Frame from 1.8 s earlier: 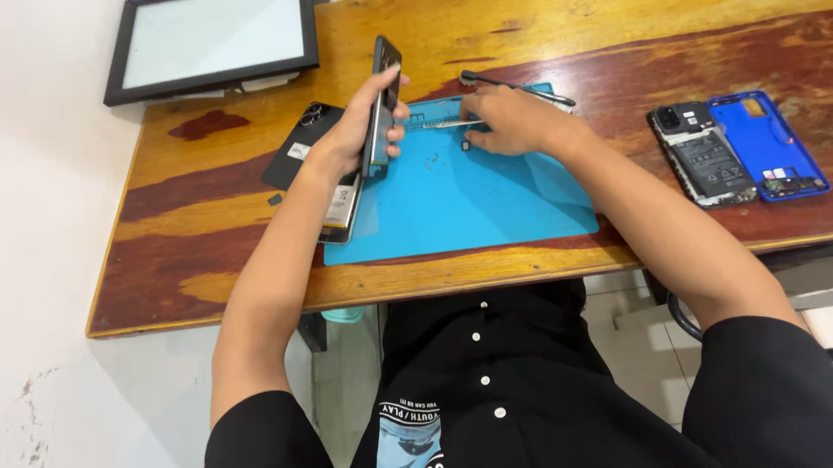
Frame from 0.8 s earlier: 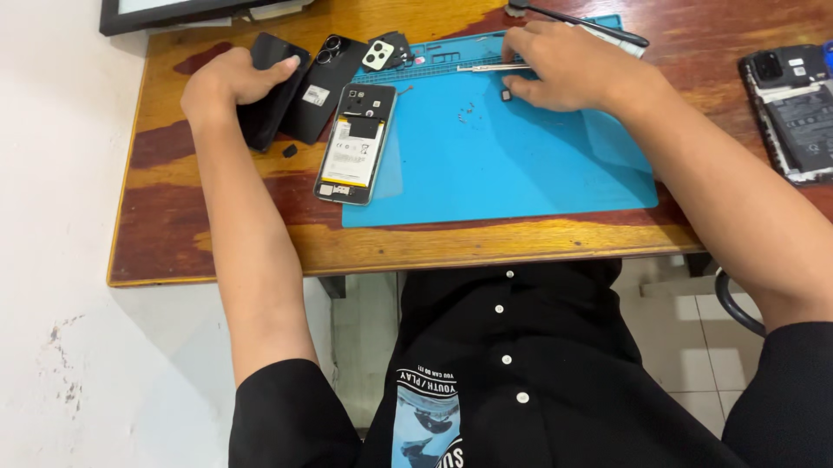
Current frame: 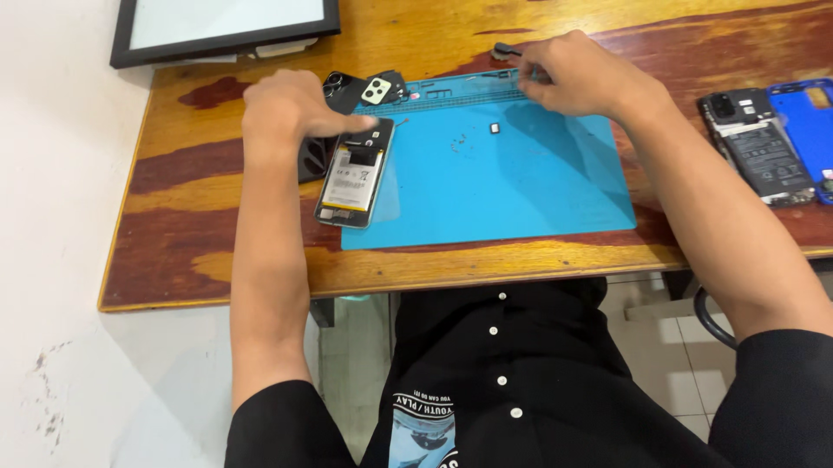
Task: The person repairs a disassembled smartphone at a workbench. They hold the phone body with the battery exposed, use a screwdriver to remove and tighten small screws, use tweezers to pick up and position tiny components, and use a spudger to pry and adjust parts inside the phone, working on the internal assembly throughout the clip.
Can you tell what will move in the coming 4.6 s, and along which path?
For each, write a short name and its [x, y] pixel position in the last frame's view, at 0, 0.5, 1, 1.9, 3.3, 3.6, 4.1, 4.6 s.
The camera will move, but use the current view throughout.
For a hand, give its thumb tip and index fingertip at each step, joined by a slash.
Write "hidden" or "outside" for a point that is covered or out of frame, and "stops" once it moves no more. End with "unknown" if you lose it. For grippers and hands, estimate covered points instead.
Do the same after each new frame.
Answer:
opened phone with white battery: [355, 172] [373, 184] [384, 186] [473, 209] stops
thin silver metal spudger: [534, 68] [549, 47] [508, 105] [462, 119] [434, 103] [442, 108] [447, 108] [455, 98]
black-handled brush: [514, 52] [514, 52] [514, 52] [514, 52] [514, 52] [514, 52] [564, 46] [537, 99]
left hand: [368, 129]/[306, 123] [423, 182]/[380, 139] [422, 178]/[391, 151] [415, 135]/[393, 132] [416, 106]/[412, 109] [423, 118]/[410, 111] [425, 119]/[414, 115] [436, 107]/[423, 109]
right hand: [527, 88]/[523, 74] [546, 62]/[565, 47] [538, 120]/[536, 109] [479, 133]/[480, 131] [558, 75]/[565, 66] [552, 71]/[550, 58] [544, 77]/[549, 62] [542, 95]/[541, 84]

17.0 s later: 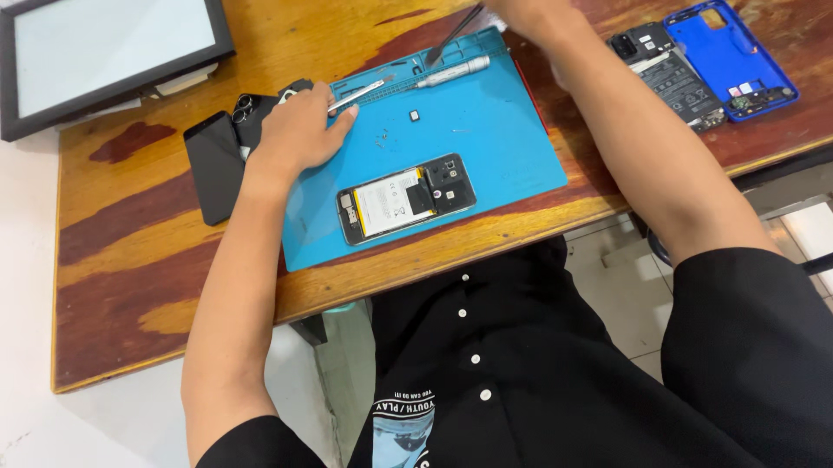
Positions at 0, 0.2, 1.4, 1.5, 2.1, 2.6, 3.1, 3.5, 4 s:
thin silver metal spudger: [353, 95] [347, 95] [328, 92] [327, 91] [326, 94] [338, 88] [335, 84] [324, 86] [324, 120]
black-handled brush: hidden hidden outside outside [415, 95] [419, 101] [422, 101] [449, 49] [445, 70]
left hand: [352, 112]/[328, 106] [352, 111]/[327, 105] [347, 102]/[324, 97] [346, 100]/[324, 96] [340, 102]/[331, 95] [344, 101]/[331, 97] [344, 99]/[326, 96] [335, 96]/[320, 89] [315, 80]/[296, 77]

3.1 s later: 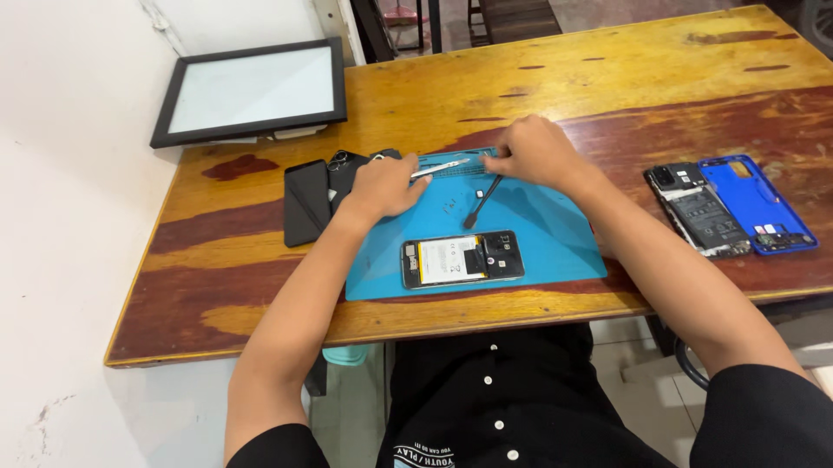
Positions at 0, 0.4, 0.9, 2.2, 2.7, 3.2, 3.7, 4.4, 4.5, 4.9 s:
opened phone with white battery: [462, 259] [462, 259] [462, 259] [462, 259] [462, 259] [461, 287] [478, 266] [352, 111] stops
thin silver metal spudger: [436, 169] [430, 169] [423, 194] stops
black-handled brush: [488, 194] [518, 159] [514, 174] [524, 151] [508, 159] [511, 168] stops
left hand: [427, 180]/[411, 175] [422, 176]/[410, 169] [408, 162]/[393, 156] [429, 190]/[402, 176] [427, 200]/[402, 203] [457, 330]/[437, 261] [485, 290]/[482, 257] [355, 81]/[376, 84] [354, 82]/[378, 86] [326, 74]/[385, 88]
right hand: [487, 163]/[509, 161] [522, 134]/[541, 136] [511, 150]/[536, 149] [525, 122]/[565, 135] [511, 160]/[528, 147] [515, 175]/[526, 162] stops

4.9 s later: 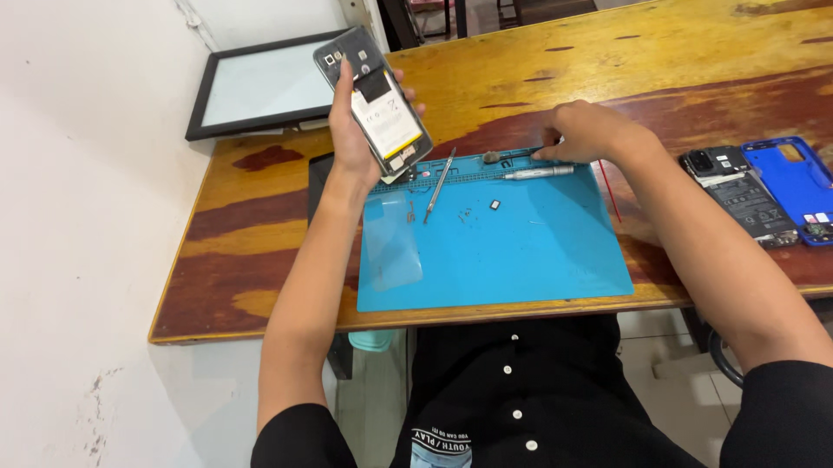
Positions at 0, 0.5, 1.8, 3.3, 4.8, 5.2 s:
opened phone with white battery: [372, 103] [498, 257] [495, 264] [495, 264] [503, 267] [497, 264]
silver precision screwdriver: [536, 173] [536, 173] [526, 131] [541, 214] [552, 215] [554, 224]
left hand: [344, 62]/[403, 75] [530, 265]/[527, 244] [482, 207]/[481, 196] [489, 181]/[496, 200] [549, 288]/[545, 231] [491, 205]/[486, 182]
right hand: [535, 159]/[553, 149] [512, 158]/[538, 142] [514, 140]/[516, 131] [549, 220]/[582, 212] [555, 216]/[554, 184] [568, 214]/[555, 186]

